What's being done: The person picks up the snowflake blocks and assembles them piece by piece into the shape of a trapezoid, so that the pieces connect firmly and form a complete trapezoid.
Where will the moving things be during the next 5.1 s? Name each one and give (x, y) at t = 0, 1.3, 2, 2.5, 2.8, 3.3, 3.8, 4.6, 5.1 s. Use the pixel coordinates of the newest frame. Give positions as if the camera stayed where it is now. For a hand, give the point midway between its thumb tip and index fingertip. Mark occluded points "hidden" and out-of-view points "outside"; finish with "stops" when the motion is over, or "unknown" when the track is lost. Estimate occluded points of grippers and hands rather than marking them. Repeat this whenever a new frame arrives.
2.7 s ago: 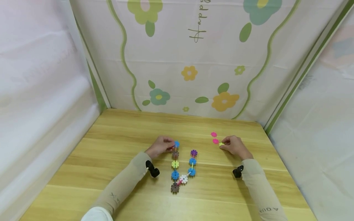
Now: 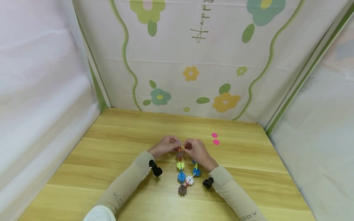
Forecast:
pink snowflake block: (216, 142) (215, 144) (197, 150) (188, 151) (187, 151) (186, 151) (184, 149) stops
right hand: (182, 151) (215, 144) (199, 149) (189, 151) (188, 151) (187, 149) (186, 148) (200, 140) (216, 135)

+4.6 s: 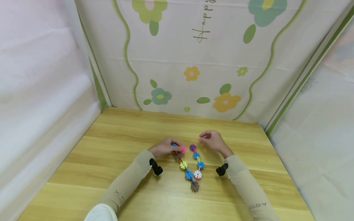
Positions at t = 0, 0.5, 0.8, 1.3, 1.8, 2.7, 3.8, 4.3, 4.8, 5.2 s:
multicolored snowflake block chain: (184, 165) (183, 165) (183, 165) (183, 165) (183, 165) (183, 164) (182, 166) (179, 165) (177, 172) (178, 173)
pink snowflake block: (184, 150) (183, 150) (183, 150) (182, 150) (183, 150) (182, 148) (182, 149) (178, 150) (174, 157) (175, 156)
pink snowflake block: (215, 135) (214, 135) (214, 135) (204, 142) (192, 148) (187, 148) (186, 149) (184, 151) (179, 155) (180, 155)
left hand: (183, 150) (183, 151) (183, 151) (182, 150) (183, 150) (182, 151) (181, 151) (178, 153) (179, 157) (180, 157)
right hand: (200, 139) (217, 135) (215, 137) (205, 142) (192, 148) (186, 151) (186, 151) (186, 151) (181, 154) (183, 156)

